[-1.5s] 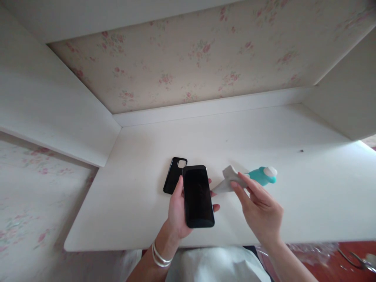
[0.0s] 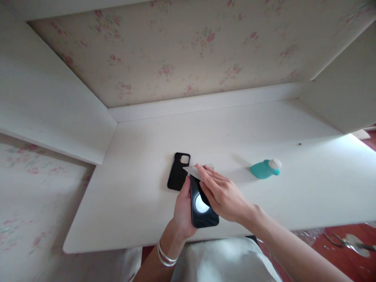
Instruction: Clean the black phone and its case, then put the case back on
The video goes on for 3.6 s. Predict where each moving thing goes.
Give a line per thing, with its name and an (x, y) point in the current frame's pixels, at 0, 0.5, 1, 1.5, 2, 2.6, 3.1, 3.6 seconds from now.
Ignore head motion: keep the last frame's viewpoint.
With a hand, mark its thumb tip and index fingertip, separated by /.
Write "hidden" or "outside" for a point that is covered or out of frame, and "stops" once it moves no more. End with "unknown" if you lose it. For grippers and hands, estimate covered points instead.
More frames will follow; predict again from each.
smartphone: (203, 200) (199, 189) (195, 187) (198, 189) (204, 192) (201, 195) hidden hidden
gray cleaning cloth: (197, 172) (197, 203) (228, 227) (237, 191) (231, 176) (194, 176) (201, 201) (199, 183)
left hand: (192, 175)/(210, 172) (186, 174)/(208, 176) (181, 171)/(199, 168) (184, 172)/(204, 170) (190, 173)/(209, 172) (191, 177)/(206, 173) unknown
right hand: (204, 185)/(194, 165) (210, 230)/(190, 222) (235, 205)/(224, 192) (239, 189)/(232, 184) (239, 174)/(230, 171) (202, 196)/(189, 181) (212, 214)/(197, 205) (210, 201)/(197, 187)

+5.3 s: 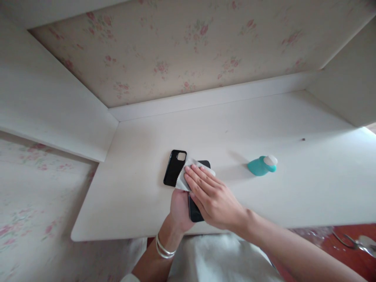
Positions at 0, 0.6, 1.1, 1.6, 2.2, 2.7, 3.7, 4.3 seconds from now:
smartphone: (200, 192) (196, 187) (186, 177) (202, 190) (206, 201) (203, 190) (193, 184) (196, 182)
gray cleaning cloth: (192, 174) (200, 172) (201, 197) (206, 169) (195, 174) (198, 189) (195, 202) (230, 191)
left hand: (191, 181)/(199, 171) (183, 171)/(203, 168) (172, 165)/(186, 162) (188, 172)/(209, 172) (196, 176)/(208, 177) (193, 174)/(203, 182) (182, 169)/(197, 168) (183, 166)/(198, 162)
right hand: (194, 194)/(183, 177) (208, 193)/(202, 170) (211, 219)/(205, 193) (212, 183)/(207, 165) (201, 181)/(192, 179) (197, 221)/(187, 215) (206, 220)/(190, 214) (239, 186)/(227, 184)

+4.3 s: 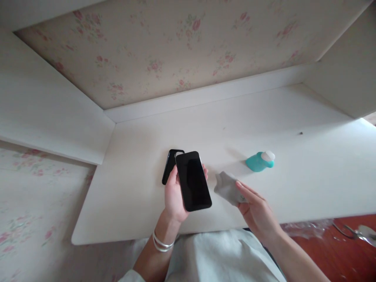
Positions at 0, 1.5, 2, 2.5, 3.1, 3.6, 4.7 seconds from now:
smartphone: (193, 181) hidden hidden (204, 197) (198, 187) (199, 186) (177, 169)
gray cleaning cloth: (229, 189) (202, 201) (204, 174) (200, 204) (210, 201) (202, 209) (223, 183)
right hand: (237, 183)/(226, 181) (216, 224)/(199, 206) (218, 190)/(203, 168) (219, 227)/(202, 208) (227, 220)/(217, 207) (219, 224)/(205, 214) (225, 176)/(219, 184)

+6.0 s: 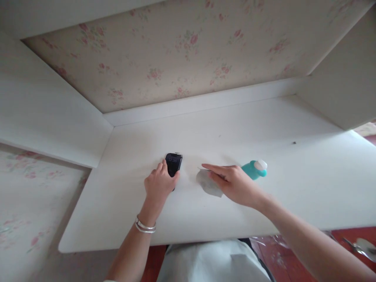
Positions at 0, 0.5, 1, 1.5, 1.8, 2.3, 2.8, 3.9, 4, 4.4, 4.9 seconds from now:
smartphone: (172, 170) (171, 169) (171, 173) (182, 183) (191, 187) (191, 188) (196, 191) (196, 192) (199, 194) (197, 205) (200, 195)
black phone case: (172, 172) (171, 171) (171, 174) (182, 183) (191, 188) (191, 189) (196, 192) (196, 193) (199, 195) (197, 205) (200, 195)
gray cleaning cloth: (210, 182) (207, 158) (201, 181) (212, 196) stops
left hand: (176, 171)/(164, 160) (177, 176)/(161, 161) (175, 182)/(160, 168) (184, 196)/(168, 175) (169, 200)/(175, 186) (177, 206)/(182, 192) (190, 216)/(190, 199) (196, 213)/(198, 204) (187, 208)/(201, 205) (183, 189)/(208, 195) (188, 183)/(211, 183)
right hand: (211, 173)/(201, 167) (206, 155)/(199, 153) (204, 164)/(202, 154) (189, 167)/(188, 165) (199, 168)/(198, 166) (199, 168)/(199, 168) (200, 164)/(199, 171) (207, 158)/(198, 161) (207, 157)/(198, 163) (202, 164)/(191, 170) (200, 205)/(210, 166)

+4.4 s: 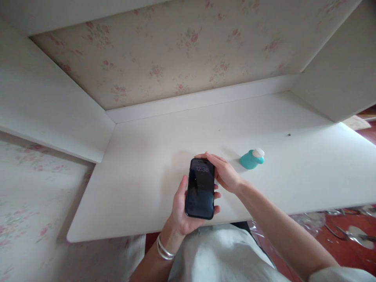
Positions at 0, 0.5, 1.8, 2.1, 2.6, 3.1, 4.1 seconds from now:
smartphone: (200, 189) (203, 181) (202, 178) (201, 175) (205, 174) (203, 173) (200, 172)
black phone case: (200, 189) (203, 181) (202, 178) (201, 175) (205, 174) (203, 173) (200, 172)
left hand: (187, 177)/(211, 181) (191, 171)/(213, 170) (188, 167)/(210, 168) (189, 164)/(207, 164) (194, 162)/(211, 164) (191, 161)/(212, 166) (193, 162)/(201, 165)
right hand: (205, 152)/(194, 159) (203, 189)/(211, 156) (223, 173)/(219, 163) (223, 174)/(217, 164) (223, 172)/(217, 165) (209, 176)/(209, 161) (219, 176)/(214, 166)

